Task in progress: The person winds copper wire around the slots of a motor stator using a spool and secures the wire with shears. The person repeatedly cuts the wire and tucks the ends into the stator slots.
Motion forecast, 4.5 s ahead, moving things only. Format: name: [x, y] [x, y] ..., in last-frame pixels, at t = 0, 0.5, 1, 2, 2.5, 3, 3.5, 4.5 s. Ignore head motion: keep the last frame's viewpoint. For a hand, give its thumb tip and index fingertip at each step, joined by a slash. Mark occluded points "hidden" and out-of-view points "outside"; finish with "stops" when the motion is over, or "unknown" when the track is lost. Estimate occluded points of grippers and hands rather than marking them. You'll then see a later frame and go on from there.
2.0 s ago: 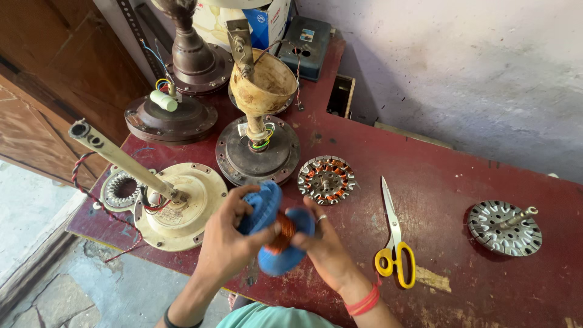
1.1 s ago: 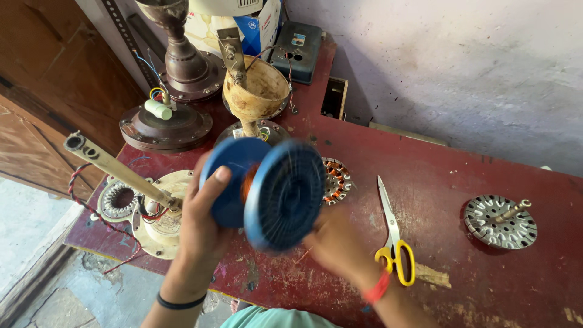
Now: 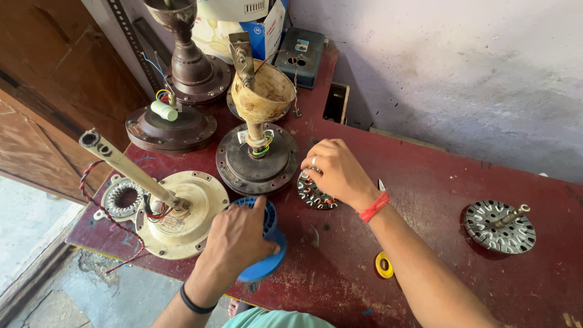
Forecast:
left hand: [274, 250]/[254, 212] [291, 284]/[260, 226] [303, 189]/[294, 182] [292, 156]/[287, 168] [315, 173]/[323, 169] [319, 186]/[329, 163] [309, 188]/[316, 194] [322, 213]/[313, 215]
right hand: [307, 173]/[307, 171] [309, 179]/[310, 161] [309, 171]/[311, 158] [302, 178]/[308, 153] [325, 172]/[329, 147] [331, 171]/[332, 152] [337, 177]/[332, 156] [336, 170]/[342, 152]

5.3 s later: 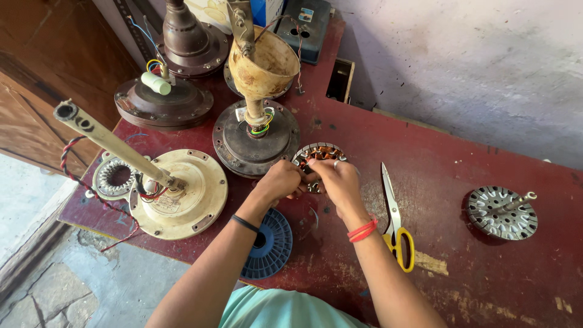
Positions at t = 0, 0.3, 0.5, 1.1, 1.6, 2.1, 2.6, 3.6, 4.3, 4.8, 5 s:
left hand: [297, 176]/[307, 182] [298, 167]/[310, 174] [305, 164]/[310, 171] [310, 195]/[316, 198] [308, 166]/[315, 172] [301, 138]/[303, 151] [302, 135]/[294, 144] [324, 219]/[328, 225] [310, 168]/[311, 177] [313, 214]/[313, 217] [315, 184]/[310, 193]
right hand: [316, 166]/[313, 170] [313, 178]/[310, 181] [304, 231]/[299, 232] [309, 168]/[308, 167] [306, 206]/[306, 204] [286, 220]/[292, 214] [287, 224]/[291, 239] [324, 170]/[319, 175] [303, 254]/[298, 253] [311, 171]/[308, 165] [321, 209]/[316, 207]

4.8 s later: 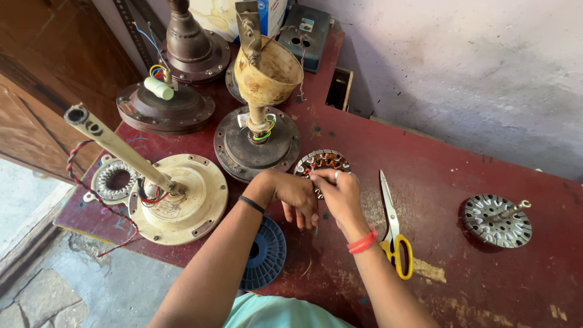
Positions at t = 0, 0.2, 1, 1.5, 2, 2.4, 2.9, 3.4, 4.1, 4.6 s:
left hand: [316, 220]/[315, 222] [318, 190]/[313, 199] [309, 142]/[321, 141] [312, 149]/[323, 140] [309, 143]/[319, 139] [314, 136]/[323, 139] [318, 150]/[322, 159] [324, 216]/[334, 223] [328, 234]/[341, 240] [318, 163]/[319, 147]
right hand: [314, 177]/[312, 171] [323, 214]/[318, 213] [303, 238]/[301, 235] [300, 242]/[298, 240] [301, 242]/[299, 239] [322, 176]/[333, 149] [328, 174]/[330, 150] [330, 164]/[330, 167] [309, 177]/[306, 178] [324, 174]/[317, 177]

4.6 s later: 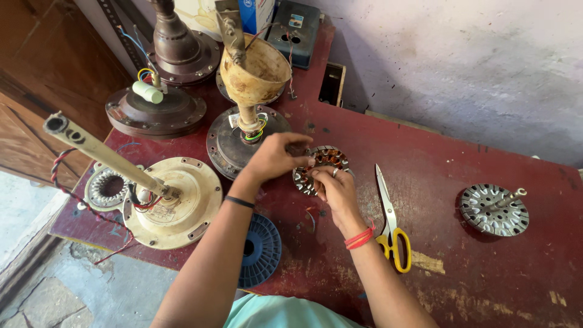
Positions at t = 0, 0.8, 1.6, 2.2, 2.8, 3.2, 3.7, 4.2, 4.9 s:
stator with copper windings: [321, 169] [318, 171] [318, 171] [309, 174] [316, 173] [317, 171] stops
left hand: [309, 161]/[309, 144] [303, 160]/[305, 151] [302, 156]/[304, 150] [295, 149]/[303, 141] [302, 156]/[299, 139] [312, 163]/[310, 149] [310, 161]/[310, 148] [310, 163]/[307, 150] [304, 161]/[310, 150]
right hand: [317, 172]/[309, 175] [316, 190]/[315, 189] [317, 196]/[323, 206] [304, 143]/[306, 145] [315, 134]/[315, 134] [341, 174]/[339, 178] [324, 218]/[326, 210] [314, 182]/[312, 184] [313, 182]/[320, 181]

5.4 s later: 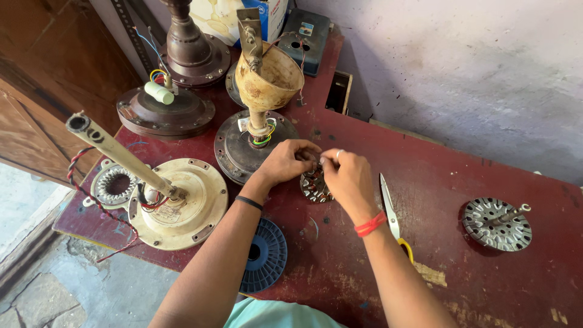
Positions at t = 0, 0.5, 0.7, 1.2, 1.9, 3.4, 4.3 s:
right hand: [326, 159]/[324, 158] [321, 146]/[325, 147] [333, 136]/[338, 140] [354, 185]/[353, 190] [353, 149]/[347, 153] [319, 175]/[316, 177] [333, 240]/[329, 244]

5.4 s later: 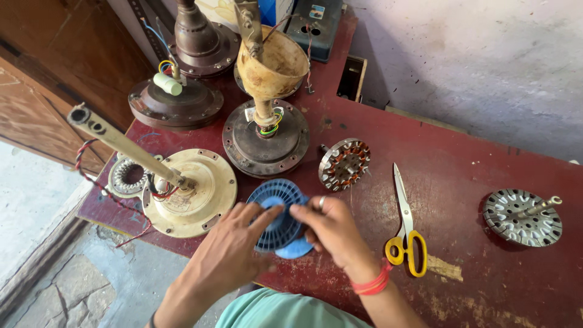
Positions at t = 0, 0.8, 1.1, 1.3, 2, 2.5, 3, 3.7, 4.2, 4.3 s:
blue spool of copper wire: [281, 219] [299, 171] [265, 154] [273, 156] [288, 254] [264, 244] [252, 251] [280, 251] stops
stator with copper windings: [343, 164] [343, 164] [343, 164] [343, 164] [338, 109] [359, 132] [323, 169] [329, 168] stops
yellow-handled shears: [405, 227] [405, 227] [405, 227] [405, 227] [405, 227] [405, 227] [405, 227] [405, 227] [367, 218] [353, 228]
left hand: [271, 266]/[282, 204] [270, 156]/[273, 137] [231, 153]/[224, 134] [266, 164]/[230, 132] [285, 258]/[296, 201] [256, 248]/[264, 194] [251, 252]/[272, 208] [310, 172]/[309, 133] [314, 163]/[318, 144] [318, 163]/[321, 140]
right hand: [296, 209]/[301, 222] [351, 172]/[309, 176] [301, 207]/[288, 212] [288, 236]/[287, 235] [352, 106]/[356, 89] [392, 166]/[386, 143] [334, 175]/[334, 140] [334, 178]/[348, 140] [363, 224]/[368, 217] [354, 212]/[355, 196]

